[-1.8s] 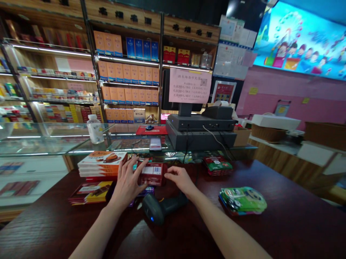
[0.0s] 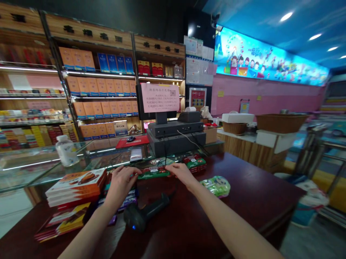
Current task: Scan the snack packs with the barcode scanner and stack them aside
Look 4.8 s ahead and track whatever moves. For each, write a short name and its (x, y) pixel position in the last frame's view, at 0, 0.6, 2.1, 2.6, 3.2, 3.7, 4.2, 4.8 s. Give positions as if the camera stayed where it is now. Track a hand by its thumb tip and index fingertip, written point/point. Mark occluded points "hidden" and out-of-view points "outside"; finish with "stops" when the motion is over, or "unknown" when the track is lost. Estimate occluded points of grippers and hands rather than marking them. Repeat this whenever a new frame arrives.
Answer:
green and dark red chocolate pack: (155, 173) (182, 162) (194, 159) stops
left hand: (137, 175)/(140, 174) (168, 162)/(170, 162) (186, 163)/(187, 163) (185, 163)/(187, 163) (177, 164)/(180, 164) (159, 168)/(162, 169) (133, 176)/(136, 176) (120, 187)/(119, 179)
right hand: (166, 167)/(166, 171) (192, 161)/(189, 158) (203, 158)/(198, 156) (202, 158)/(198, 155) (205, 158)/(200, 156) (188, 164)/(183, 162) (169, 172)/(164, 172) (149, 179)/(143, 177)

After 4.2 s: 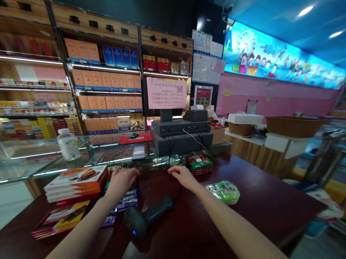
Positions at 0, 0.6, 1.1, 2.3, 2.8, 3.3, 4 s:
teal and dark red chocolate pack: (122, 177) (122, 177) (122, 177) (135, 180) (144, 178) (144, 177) (146, 175)
left hand: (134, 176)/(138, 175) (120, 186)/(121, 177) (115, 188)/(117, 178) (118, 187)/(124, 184) (130, 182)/(131, 181) (129, 180)/(125, 176) (136, 184)/(135, 170)
right hand: (173, 174)/(167, 172) (151, 179)/(145, 176) (141, 179)/(132, 174) (151, 181)/(145, 180) (159, 175)/(157, 176) (159, 175)/(159, 178) (159, 171)/(159, 172)

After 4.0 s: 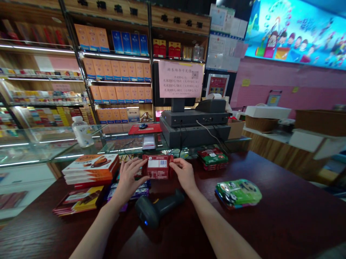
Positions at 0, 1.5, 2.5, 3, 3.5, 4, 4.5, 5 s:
black handheld barcode scanner: (157, 209) (157, 209) (157, 209) (159, 191) (163, 178) (162, 181) (161, 182) (157, 201)
teal and dark red chocolate pack: (157, 167) (146, 171) (132, 167) stops
left hand: (147, 174)/(146, 161) (136, 181)/(139, 160) (122, 178)/(122, 159) stops
right hand: (171, 163)/(170, 164) (169, 167)/(167, 160) (167, 218)/(153, 194) (171, 199)/(159, 182) (172, 188)/(165, 163) (170, 191)/(162, 165) (171, 193)/(162, 166) (167, 212)/(152, 185)

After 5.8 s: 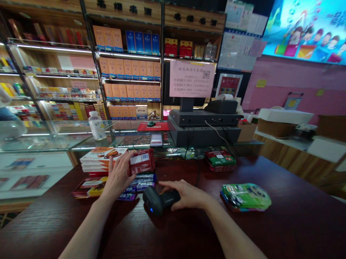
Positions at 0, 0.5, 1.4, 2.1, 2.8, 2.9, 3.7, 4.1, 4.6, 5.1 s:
teal and dark red chocolate pack: (141, 161) (147, 164) (159, 165) (170, 160) (206, 153) (211, 150) (222, 152) stops
left hand: (132, 171)/(133, 152) (137, 172)/(140, 153) (148, 173)/(148, 154) (158, 162)/(156, 149) (193, 153)/(191, 152) (197, 151)/(196, 150) (209, 152)/(211, 153) (210, 154)/(213, 155) (209, 155)/(214, 156) (194, 156)/(199, 157)
right hand: (172, 211)/(158, 183) (172, 181)/(167, 168) (170, 166)/(172, 163) (182, 161)/(185, 159) (222, 153)/(220, 155) (226, 153)/(223, 153) (233, 155)/(229, 152) (232, 156)/(229, 153) (232, 156)/(228, 152) (236, 154)/(231, 149)

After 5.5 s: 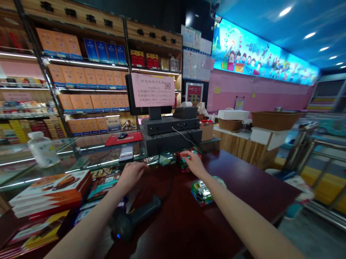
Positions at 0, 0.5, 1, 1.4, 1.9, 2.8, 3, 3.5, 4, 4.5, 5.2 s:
teal and dark red chocolate pack: (105, 186) (105, 186) (105, 186) (105, 186) (105, 186) (105, 186) (105, 186) (109, 185) (111, 185) (117, 178) (128, 174)
left hand: (143, 169)/(148, 169) (116, 182)/(122, 179) (102, 194)/(109, 191) (100, 197)/(107, 193) (98, 199)/(105, 193) (95, 199)/(100, 189) (93, 201)/(101, 190) (96, 201)/(106, 189) (100, 196)/(104, 185) (104, 193)/(106, 182) (110, 194)/(113, 181)
right hand: (184, 158)/(180, 155) (162, 170)/(157, 169) (150, 180)/(145, 179) (148, 187)/(144, 187) (141, 204)/(137, 200) (128, 187)/(124, 183) (120, 187)/(116, 182) (122, 186)/(119, 185) (125, 187)/(119, 183) (134, 185)/(129, 176) (146, 184)/(139, 176)

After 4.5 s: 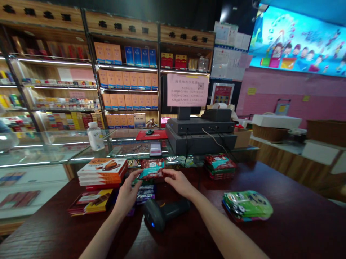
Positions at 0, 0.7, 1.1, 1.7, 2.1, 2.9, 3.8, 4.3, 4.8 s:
teal and dark red chocolate pack: (151, 170) (161, 169) (162, 170) (161, 174) (161, 176) (165, 177) (157, 177) (146, 174) (143, 172)
left hand: (141, 181)/(141, 172) (146, 183)/(148, 172) (148, 184)/(149, 173) (148, 183)/(149, 176) (148, 178)/(146, 176) (154, 186)/(154, 166) (146, 186)/(148, 165) (135, 184)/(136, 165) (133, 183)/(133, 165)
right hand: (165, 180)/(160, 171) (176, 182)/(170, 172) (180, 179)/(174, 173) (178, 180)/(173, 176) (176, 178)/(173, 178) (177, 170)/(176, 172) (174, 173)/(171, 165) (174, 218)/(163, 192) (173, 223)/(160, 200)

